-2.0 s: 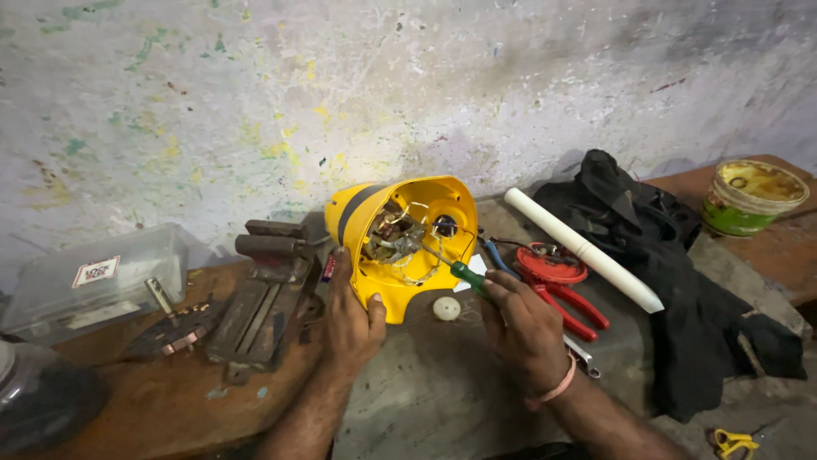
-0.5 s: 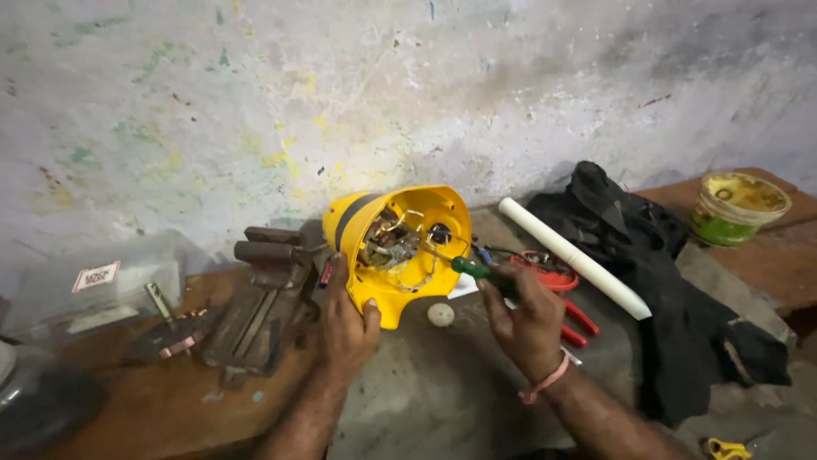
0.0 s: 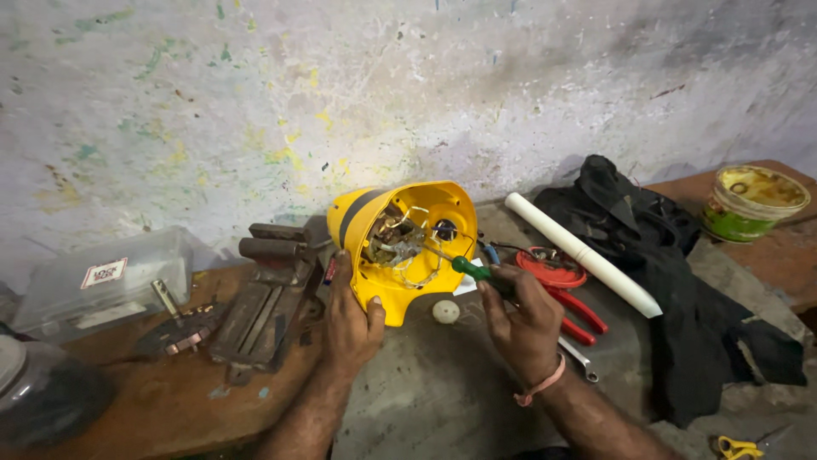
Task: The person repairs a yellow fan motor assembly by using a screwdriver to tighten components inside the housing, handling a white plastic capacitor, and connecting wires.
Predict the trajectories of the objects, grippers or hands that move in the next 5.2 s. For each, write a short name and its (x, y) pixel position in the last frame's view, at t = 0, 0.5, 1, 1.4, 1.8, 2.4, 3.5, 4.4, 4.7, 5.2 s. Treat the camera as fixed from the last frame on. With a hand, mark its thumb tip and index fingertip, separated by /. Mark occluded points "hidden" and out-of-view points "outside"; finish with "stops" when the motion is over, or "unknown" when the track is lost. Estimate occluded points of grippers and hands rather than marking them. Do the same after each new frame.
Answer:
left hand: (375, 298)/(344, 257) (375, 297)/(343, 256) (374, 296)/(343, 255) (386, 278)/(337, 237) (406, 233)/(369, 180) (387, 180)/(397, 185) (381, 180)/(392, 183) stops
right hand: (481, 284)/(496, 269) (474, 289)/(489, 275) (485, 286)/(499, 276) (486, 294)/(498, 294) (468, 285)/(473, 269) (468, 263)/(459, 250) (459, 273)/(460, 265) (470, 268)/(467, 261) (469, 266)/(472, 265) (479, 274)/(480, 266)

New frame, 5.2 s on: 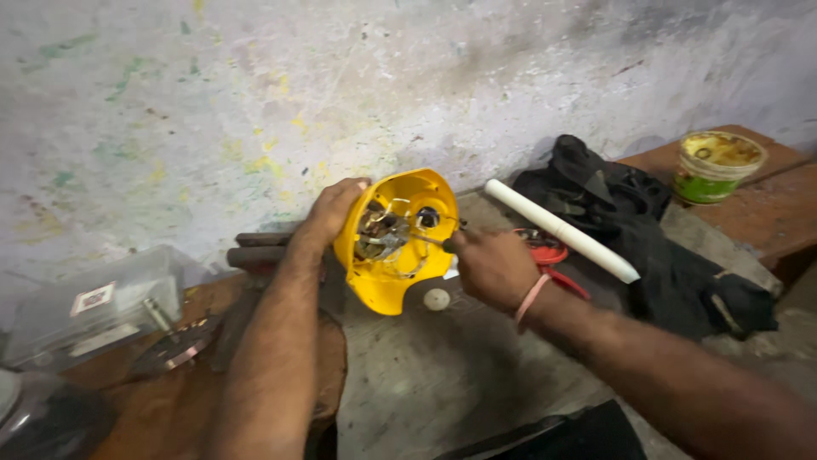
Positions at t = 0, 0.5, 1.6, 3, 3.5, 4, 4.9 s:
green-handled screwdriver: (448, 244) (448, 248) (496, 296) (503, 298) stops
black power cord with plug: hidden hidden hidden hidden (626, 81) (577, 70) (528, 224)
left hand: (362, 184)/(372, 184) (359, 186)/(370, 184) (357, 185)/(368, 181) (358, 184)/(370, 181) (360, 184)/(369, 183) (473, 190)/(460, 166) (542, 216)/(541, 202)
right hand: (463, 263)/(464, 255) (455, 263)/(457, 253) (505, 321)/(505, 298) (636, 169)/(637, 170) (707, 3)/outside outside (568, 228)/(585, 201)

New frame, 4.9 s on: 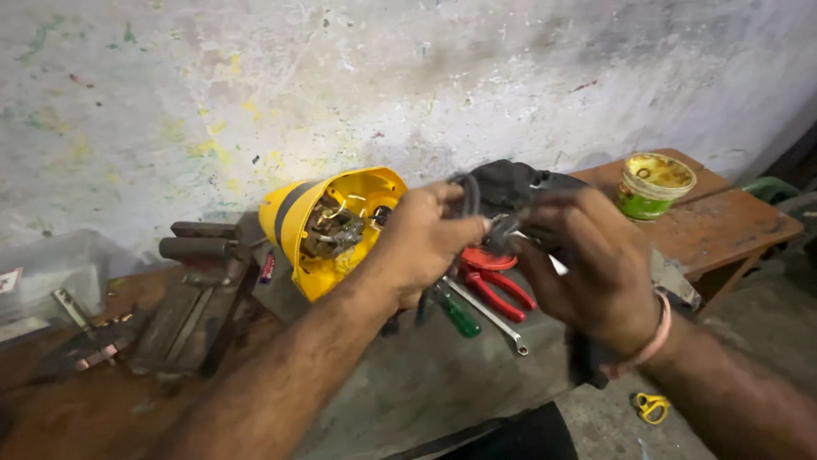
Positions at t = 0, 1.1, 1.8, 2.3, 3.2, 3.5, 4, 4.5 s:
black power cord with plug: (475, 230) (470, 246) (472, 294) (356, 285) (313, 276) (307, 299) (220, 263) (305, 343)
left hand: (489, 223)/(489, 209) (424, 237)/(437, 201) (355, 320)/(368, 279) (100, 264)/(105, 250) (72, 304)/(56, 300) (101, 314)/(78, 308) (283, 304)/(286, 277) (320, 287)/(326, 257)
right hand: (511, 236)/(527, 211) (579, 171)/(579, 172) (649, 149)/(637, 154) (633, 146)/(617, 153) (490, 205)/(485, 207) (438, 291)/(435, 286) (334, 352)/(356, 339) (360, 319)/(369, 312)

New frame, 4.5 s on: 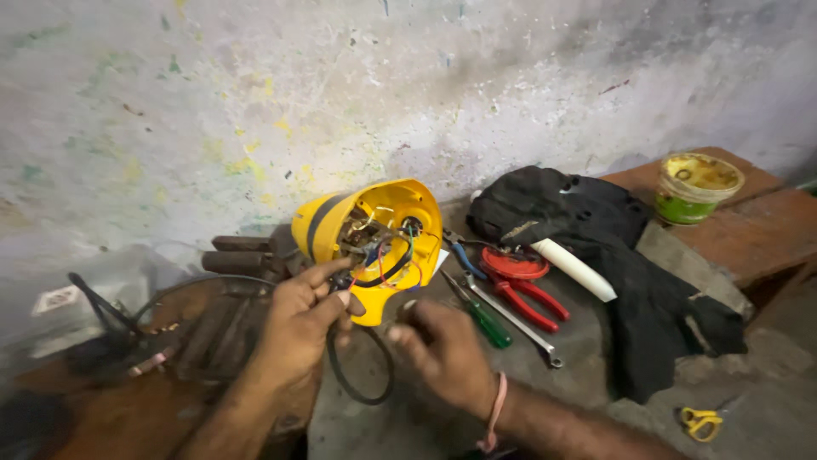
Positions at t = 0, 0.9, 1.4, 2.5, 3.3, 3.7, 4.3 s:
yellow motor housing: (373, 240) (373, 240) (373, 240) (372, 242) (357, 251) (361, 249) (377, 256)
black power cord with plug: (338, 351) (335, 338) (366, 338) (337, 356) (304, 331) (323, 349) (324, 355)
left hand: (353, 297)/(359, 267) (360, 364)/(364, 347) (364, 392)/(367, 380) (301, 346)/(312, 341) (329, 321)/(318, 313) (337, 301)/(327, 293) (334, 303)/(327, 292)
right hand: (392, 330)/(401, 323) (465, 368)/(494, 367) (492, 297)/(481, 335) (446, 239)/(446, 205) (376, 212)/(366, 199) (395, 207)/(380, 187) (433, 227)/(428, 209)

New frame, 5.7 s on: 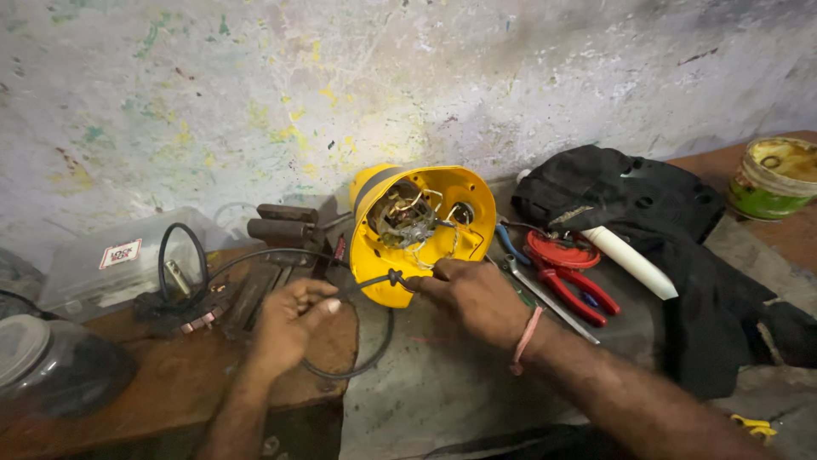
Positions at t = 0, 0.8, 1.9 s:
black power cord with plug: (351, 313) (359, 301) (327, 276)
left hand: (334, 306)/(334, 292) (362, 277)/(345, 255) (451, 270)/(448, 253)
right hand: (433, 299)/(411, 283) (403, 278)/(404, 261) (473, 242)/(464, 250)

